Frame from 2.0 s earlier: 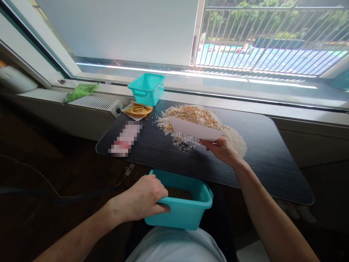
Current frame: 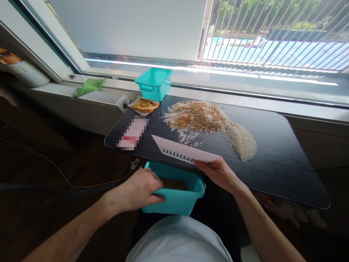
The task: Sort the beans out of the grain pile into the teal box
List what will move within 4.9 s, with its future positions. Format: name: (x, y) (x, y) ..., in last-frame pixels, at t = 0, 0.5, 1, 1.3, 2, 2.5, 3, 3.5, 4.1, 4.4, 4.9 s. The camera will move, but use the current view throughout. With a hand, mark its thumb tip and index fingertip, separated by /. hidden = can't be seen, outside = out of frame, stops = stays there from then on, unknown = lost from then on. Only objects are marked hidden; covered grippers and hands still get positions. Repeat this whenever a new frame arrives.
teal plastic box with beans: (173, 189) (178, 191) (188, 198) (188, 198) (191, 199) (197, 201) (195, 201) (181, 193) (173, 189) (173, 190) (178, 194)
white slotted scraper card: (184, 151) (197, 157) (242, 136) (237, 135) (227, 146) (245, 176) (226, 169) (196, 144) (174, 150) (180, 143) (205, 140)
left hand: (163, 198)/(155, 195) (166, 201)/(158, 196) (175, 204)/(169, 201) (176, 204)/(169, 201) (178, 204)/(170, 201) (183, 208)/(174, 203) (180, 207)/(171, 203) (170, 199)/(160, 198) (165, 197)/(157, 193) (163, 196)/(156, 195) (168, 199)/(160, 196)
right hand: (195, 162)/(190, 160) (203, 170)/(197, 163) (245, 148)/(243, 152) (241, 147)/(239, 149) (232, 158)/(228, 154) (251, 190)/(243, 182) (235, 181)/(226, 174) (205, 155)/(199, 147) (189, 162)/(180, 153) (195, 160)/(187, 149) (216, 158)/(211, 148)

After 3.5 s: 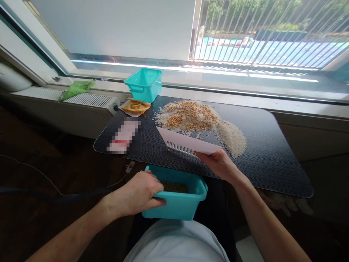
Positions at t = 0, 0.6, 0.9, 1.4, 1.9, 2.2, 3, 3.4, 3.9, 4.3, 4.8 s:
teal plastic box with beans: (174, 193) (166, 190) (166, 191) (171, 194) (176, 198) (179, 198) (183, 198) (186, 199) (185, 198) (183, 197) (182, 196)
white slotted scraper card: (188, 143) (165, 151) (171, 143) (196, 139) (225, 141) (226, 138) (227, 136) (228, 138) (217, 144) (207, 149) (228, 134)
left hand: (163, 201)/(153, 200) (158, 199)/(150, 195) (157, 198)/(149, 197) (161, 200)/(153, 198) (166, 202)/(157, 200) (168, 201)/(159, 199) (171, 202)/(163, 200) (173, 203)/(165, 201) (172, 203)/(164, 200) (171, 202)/(162, 199) (170, 202)/(161, 200)
right hand: (196, 153)/(190, 146) (181, 162)/(172, 154) (187, 159)/(179, 149) (208, 156)/(202, 147) (228, 151)/(223, 144) (228, 148)/(224, 142) (230, 149)/(225, 150) (229, 153)/(225, 154) (222, 157)/(219, 155) (215, 161)/(210, 156) (229, 149)/(227, 155)

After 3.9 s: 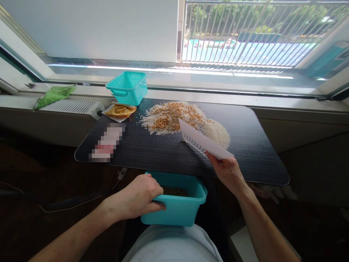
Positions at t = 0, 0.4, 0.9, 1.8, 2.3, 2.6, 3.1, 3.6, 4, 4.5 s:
teal plastic box with beans: (174, 199) (172, 198) (170, 198) (171, 197) (171, 197) (168, 197) stops
white slotted scraper card: (202, 142) (194, 147) (212, 132) (204, 137) (201, 156) (184, 165) (189, 126) (184, 130) (189, 132) (188, 133)
left hand: (161, 206)/(153, 203) (160, 205)/(150, 203) (159, 205)/(150, 204) (159, 205)/(150, 204) (159, 206)/(150, 204) (157, 206)/(147, 204) (153, 204)/(143, 205) stops
right hand: (207, 154)/(205, 153) (201, 159)/(197, 155) (214, 146)/(213, 152) (208, 150)/(205, 151) (209, 169)/(202, 164) (196, 175)/(187, 168) (196, 136)/(198, 143) (192, 140)/(194, 146) (196, 144)/(196, 146) (194, 145)/(193, 146)

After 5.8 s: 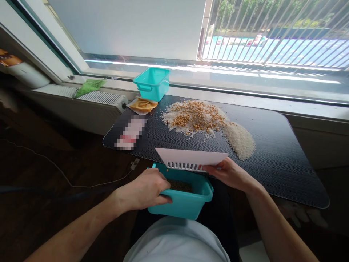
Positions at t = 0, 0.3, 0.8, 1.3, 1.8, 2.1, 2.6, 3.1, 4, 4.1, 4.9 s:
teal plastic box with beans: (181, 192) (181, 191) (181, 192) (181, 192) (180, 191) (180, 191) (180, 191) (180, 191) (178, 189) (177, 189) (175, 188)
white slotted scraper card: (191, 159) (213, 128) (205, 132) (203, 135) (189, 146) (204, 142) (209, 133) (201, 141) (186, 119) (187, 119) (179, 127)
left hand: (169, 200)/(159, 196) (169, 199)/(160, 196) (169, 199)/(160, 196) (169, 199)/(160, 196) (169, 198)/(160, 196) (169, 199)/(159, 195) (168, 198)/(159, 196) (168, 199)/(159, 196) (166, 198)/(157, 195) (166, 198)/(156, 195) (163, 195)/(155, 193)
right hand: (203, 167)/(195, 162) (215, 145)/(213, 147) (213, 144)/(212, 147) (210, 146)/(208, 146) (201, 155)/(196, 153) (213, 152)/(209, 151) (215, 144)/(215, 148) (208, 152)/(203, 149) (196, 128)/(200, 135) (196, 127)/(200, 135) (190, 134)/(192, 139)

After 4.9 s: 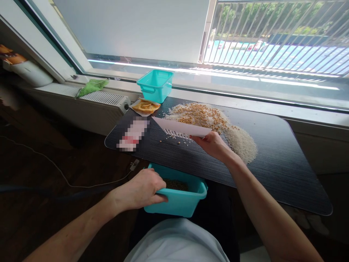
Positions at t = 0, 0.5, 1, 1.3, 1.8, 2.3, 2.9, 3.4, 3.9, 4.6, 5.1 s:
teal plastic box with beans: (176, 191) (162, 184) (179, 193) (183, 197) (175, 191) (172, 189) (165, 186) (165, 185) (165, 186) (176, 192) (192, 203)
white slotted scraper card: (181, 130) (165, 149) (221, 146) (212, 160) (190, 128) (185, 124) (181, 130) (178, 134) (182, 139) (198, 146) (235, 133)
left hand: (164, 198)/(156, 196) (152, 192)/(142, 192) (167, 200)/(158, 197) (170, 203)/(162, 199) (163, 199)/(154, 196) (160, 197)/(152, 195) (155, 192)/(146, 191) (155, 193)/(146, 192) (156, 193)/(147, 193) (164, 200)/(157, 196) (179, 207)/(170, 202)
right hand: (192, 137)/(194, 142) (179, 152)/(178, 153) (226, 157)/(223, 154) (222, 168)/(215, 164) (199, 137)/(198, 138) (195, 134)/(195, 137) (191, 138)/(192, 142) (189, 142)/(190, 145) (192, 148)/(192, 150) (209, 157)/(204, 154) (240, 145)/(239, 151)

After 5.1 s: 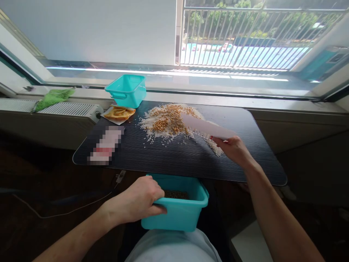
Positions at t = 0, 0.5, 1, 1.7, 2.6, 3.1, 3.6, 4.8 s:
teal plastic box with beans: (175, 202) (175, 202) (176, 202) (164, 198) (156, 195) (158, 196) (164, 197) (166, 197)
white slotted scraper card: (207, 128) (200, 137) (214, 150) (187, 162) (179, 143) (173, 169) (194, 127) (183, 141)
left hand: (163, 210)/(153, 207) (163, 210)/(154, 206) (163, 211)/(154, 207) (151, 208)/(141, 205) (145, 204)/(135, 204) (147, 205)/(136, 203) (152, 206)/(142, 206) (154, 206)/(144, 205)
right hand: (212, 138)/(213, 144) (206, 146)/(206, 148) (219, 160)/(215, 157) (194, 172)/(189, 168) (187, 151)/(184, 148) (188, 170)/(185, 170) (200, 136)/(204, 144) (192, 150)/(189, 150)

